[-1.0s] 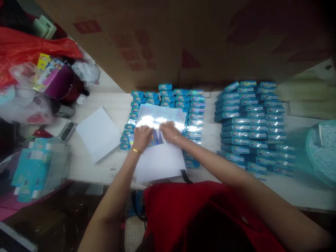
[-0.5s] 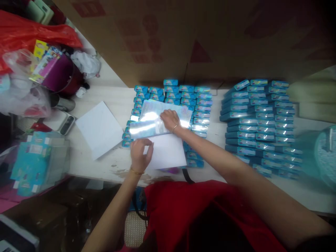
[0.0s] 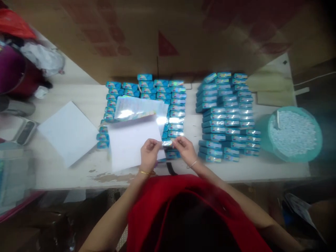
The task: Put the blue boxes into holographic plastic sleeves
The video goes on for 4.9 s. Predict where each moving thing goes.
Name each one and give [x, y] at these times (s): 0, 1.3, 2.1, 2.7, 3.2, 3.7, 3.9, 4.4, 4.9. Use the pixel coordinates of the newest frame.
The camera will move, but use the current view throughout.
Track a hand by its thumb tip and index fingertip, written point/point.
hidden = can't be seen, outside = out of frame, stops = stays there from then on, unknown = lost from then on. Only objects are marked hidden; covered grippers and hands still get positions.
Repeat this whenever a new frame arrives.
holographic sticker strip: [167, 143] [180, 147] [177, 148] [177, 148] [177, 148] [177, 148] [177, 148] [177, 148] hidden
holographic sticker strip: hidden hidden hidden [128, 127] [127, 136] [183, 155] [182, 155] stops
left hand: [161, 142]/[157, 145] [171, 149]/[173, 144] [127, 123]/[126, 119] [125, 127]/[128, 126] [123, 144]/[117, 146] [175, 155]/[173, 157] [174, 155]/[174, 156] [173, 155]/[171, 153] [179, 162]/[183, 145]
right hand: [172, 141]/[174, 146] [188, 148]/[186, 143] [154, 116]/[150, 108] [132, 118]/[133, 122] [138, 129]/[135, 131] [190, 155]/[192, 161] [189, 156]/[189, 159] [187, 155]/[185, 153] [189, 145]/[188, 135]

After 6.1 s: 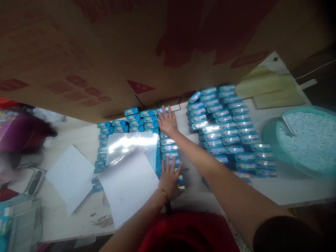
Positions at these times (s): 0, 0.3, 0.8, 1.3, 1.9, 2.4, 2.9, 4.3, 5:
white backing sheet with holographic stickers: [129, 185] [129, 185] [129, 185] [129, 185] [129, 185] [129, 185] [133, 191] [92, 222] [145, 182]
stack of holographic sheets: [131, 146] [131, 146] [131, 146] [131, 146] [131, 146] [131, 146] [131, 146] [104, 174] [106, 172]
row of small blue boxes: [171, 129] [171, 129] [178, 126] [177, 124] [180, 123] [188, 122] stops
row of small blue boxes: [172, 169] [180, 169] [200, 169] [201, 169] [203, 170] [198, 163] stops
left hand: [185, 191]/[182, 163] [191, 189]/[190, 162] [210, 187]/[209, 161] [174, 149]/[177, 138] [171, 119]/[162, 116] [162, 122]/[161, 118] [120, 172]/[117, 163] [77, 202]/[84, 205] [132, 154]/[136, 154]

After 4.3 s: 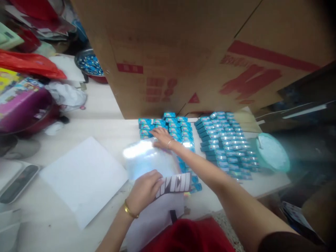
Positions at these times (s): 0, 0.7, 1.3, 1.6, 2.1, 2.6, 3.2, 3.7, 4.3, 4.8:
white backing sheet with holographic stickers: [158, 209] [191, 172] [189, 173] [189, 173] [185, 173] [185, 173] [185, 173] [186, 171] [186, 177] [186, 177]
stack of holographic sheets: [150, 165] [165, 155] stops
holographic sticker strip: hidden hidden [180, 150] [188, 151] [198, 126] [188, 117] [187, 118] [184, 118] stops
left hand: [163, 179]/[162, 185] [183, 146]/[183, 148] [178, 149]/[179, 147] [187, 154]/[187, 154] [193, 125]/[188, 126] [183, 115]/[183, 116] [183, 119]/[185, 116] [182, 133]/[179, 132] [175, 149]/[173, 150] [178, 159]/[179, 158]
right hand: [152, 143]/[150, 134] [186, 145]/[184, 147] [184, 143]/[183, 146] [185, 143]/[181, 144] [202, 124]/[201, 129] [193, 117]/[191, 119] [191, 121]/[187, 119] [189, 134]/[184, 130] [177, 148]/[175, 149] [177, 145]/[176, 149]

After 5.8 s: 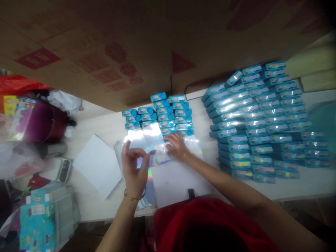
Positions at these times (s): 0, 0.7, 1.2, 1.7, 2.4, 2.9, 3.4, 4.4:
holographic sticker strip: [152, 153] [189, 118] [187, 117] [187, 118] [191, 108] [188, 110] [186, 111] [182, 112]
left hand: [151, 156]/[130, 140] [183, 118]/[171, 103] [181, 117]/[174, 100] [184, 116]/[175, 102] [182, 106]/[180, 108] [181, 110]/[181, 110] [179, 115]/[182, 108] [154, 155]/[152, 155]
right hand: [166, 144]/[163, 141] [195, 116]/[195, 124] [195, 117]/[193, 120] [196, 128]/[189, 120] [200, 102]/[199, 114] [194, 109]/[194, 112] [196, 118]/[192, 108] [157, 153]/[155, 151]

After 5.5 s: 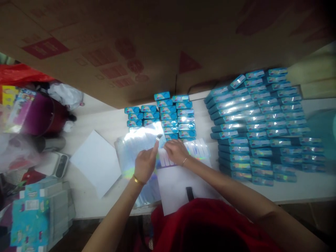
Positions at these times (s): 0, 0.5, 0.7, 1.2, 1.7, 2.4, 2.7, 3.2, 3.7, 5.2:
holographic sticker strip: [158, 140] [159, 156] [153, 160] [196, 130] [200, 129] [194, 131] [196, 132] [193, 131] [192, 131] [189, 125]
left hand: [154, 154]/[159, 142] [154, 170]/[156, 158] [147, 165]/[121, 151] [190, 128]/[169, 114] [193, 128]/[176, 116] [188, 131]/[180, 115] [189, 131]/[179, 116] [188, 131]/[181, 115] [187, 130]/[179, 122] [184, 126]/[181, 122]
right hand: [165, 147]/[166, 151] [165, 148]/[166, 152] [164, 150]/[162, 146] [213, 123]/[205, 127] [211, 123]/[207, 130] [201, 130]/[201, 134] [203, 131]/[201, 134] [199, 131]/[198, 133] unknown

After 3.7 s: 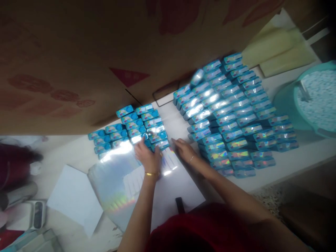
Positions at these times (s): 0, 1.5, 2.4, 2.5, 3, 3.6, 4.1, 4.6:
white backing sheet with holographic stickers: [167, 189] [167, 189] [69, 237] [61, 234] [57, 218] stops
stack of holographic sheets: [114, 188] [114, 188] [114, 188] [114, 188] [128, 194] [128, 197] [102, 231] [109, 223]
holographic sticker strip: [162, 144] [160, 137] hidden hidden hidden hidden hidden hidden
left hand: [157, 145]/[146, 139] [154, 140]/[151, 137] [23, 233]/[20, 229] [36, 217]/[26, 210] [104, 174]/[99, 165] [101, 175]/[95, 173] [72, 220]/[68, 218] [80, 213]/[81, 209]

